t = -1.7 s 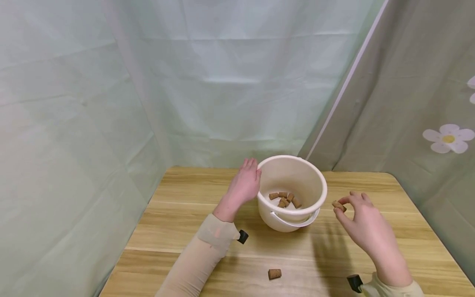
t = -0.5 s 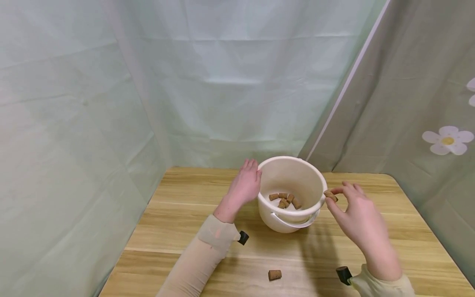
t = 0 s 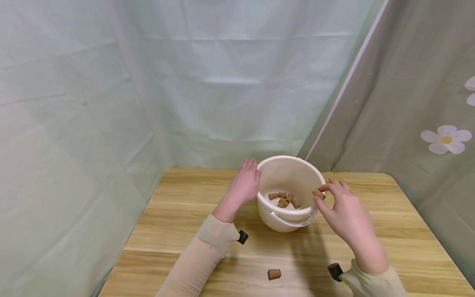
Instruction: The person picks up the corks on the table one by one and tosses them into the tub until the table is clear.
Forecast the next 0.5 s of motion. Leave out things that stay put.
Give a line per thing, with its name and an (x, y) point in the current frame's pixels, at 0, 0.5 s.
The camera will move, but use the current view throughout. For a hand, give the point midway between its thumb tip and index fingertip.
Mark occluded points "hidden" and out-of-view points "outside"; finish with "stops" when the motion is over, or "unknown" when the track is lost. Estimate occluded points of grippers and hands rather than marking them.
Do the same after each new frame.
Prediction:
brown cork: (318, 195) (308, 191)
right hand: (310, 194) (300, 191)

